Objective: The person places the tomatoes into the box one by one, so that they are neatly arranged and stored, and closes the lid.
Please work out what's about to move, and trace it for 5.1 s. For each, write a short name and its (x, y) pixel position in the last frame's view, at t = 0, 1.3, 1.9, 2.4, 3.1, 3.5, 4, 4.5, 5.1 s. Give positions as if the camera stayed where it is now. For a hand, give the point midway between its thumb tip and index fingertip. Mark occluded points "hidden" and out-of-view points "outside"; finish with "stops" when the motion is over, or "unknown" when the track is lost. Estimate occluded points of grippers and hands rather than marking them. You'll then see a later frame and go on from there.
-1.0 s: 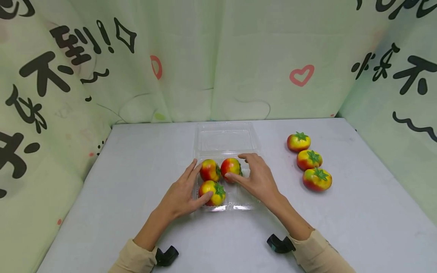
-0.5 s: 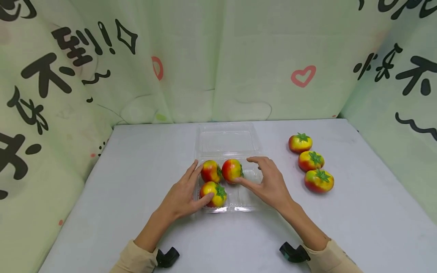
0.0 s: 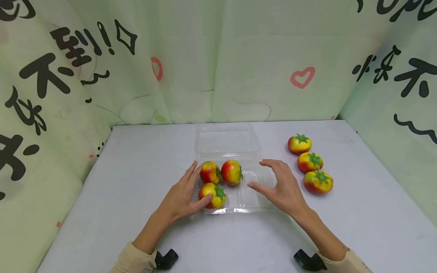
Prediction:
right hand: (260, 173) (285, 175) (295, 174) (304, 172) (310, 173) (313, 176) (318, 179) (320, 178) (319, 176)

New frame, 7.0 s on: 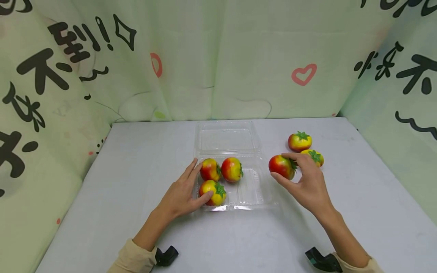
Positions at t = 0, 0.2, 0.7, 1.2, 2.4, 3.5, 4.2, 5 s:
red and yellow tomato: (282, 167) (278, 168) (270, 168) (260, 175) (239, 188) (237, 190) stops
right hand: (282, 165) (279, 166) (270, 167) (262, 173) (241, 186) (238, 187) (245, 183) (259, 176)

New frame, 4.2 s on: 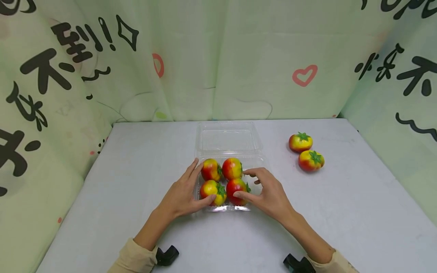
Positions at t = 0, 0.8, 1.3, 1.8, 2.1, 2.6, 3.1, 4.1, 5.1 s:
right hand: (245, 183) (260, 176) (268, 170) (277, 166) (281, 163) (288, 159) (297, 157) (305, 156) (311, 158)

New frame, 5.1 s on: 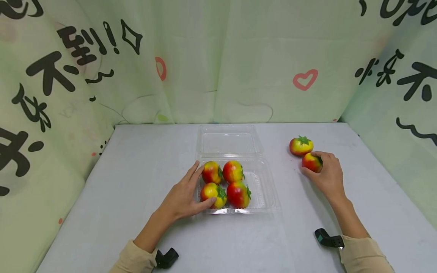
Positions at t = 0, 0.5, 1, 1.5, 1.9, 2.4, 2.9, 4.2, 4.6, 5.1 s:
red and yellow tomato: (312, 162) (313, 162) (314, 163) (311, 161) (308, 160) (301, 159) (294, 160) (276, 162) (271, 161) (265, 162)
right hand: (312, 161) (314, 162) (315, 161) (313, 159) (310, 159) (304, 158) (297, 159) (280, 161) (275, 161) (269, 162)

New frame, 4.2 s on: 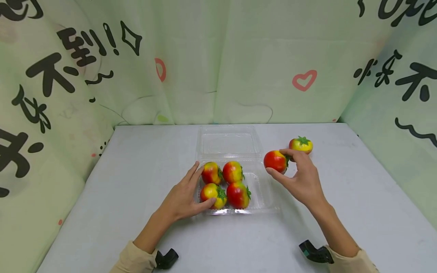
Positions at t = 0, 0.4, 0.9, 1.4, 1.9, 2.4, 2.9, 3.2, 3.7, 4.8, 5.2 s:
red and yellow tomato: (276, 162) (271, 161) (265, 163) (259, 167) (256, 170) (254, 173) stops
right hand: (279, 161) (275, 161) (269, 162) (263, 166) (260, 168) (260, 169) (260, 169) (261, 168) (270, 167) (286, 163) (289, 160)

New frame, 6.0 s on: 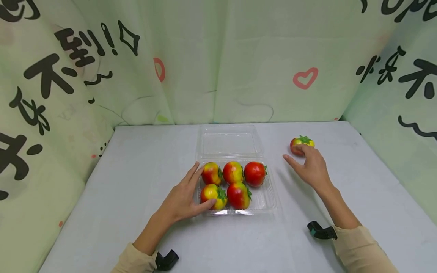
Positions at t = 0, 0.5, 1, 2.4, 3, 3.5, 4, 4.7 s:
right hand: (293, 153) (296, 148) (298, 145) (304, 144) (307, 146) (308, 147) (307, 148) (305, 149)

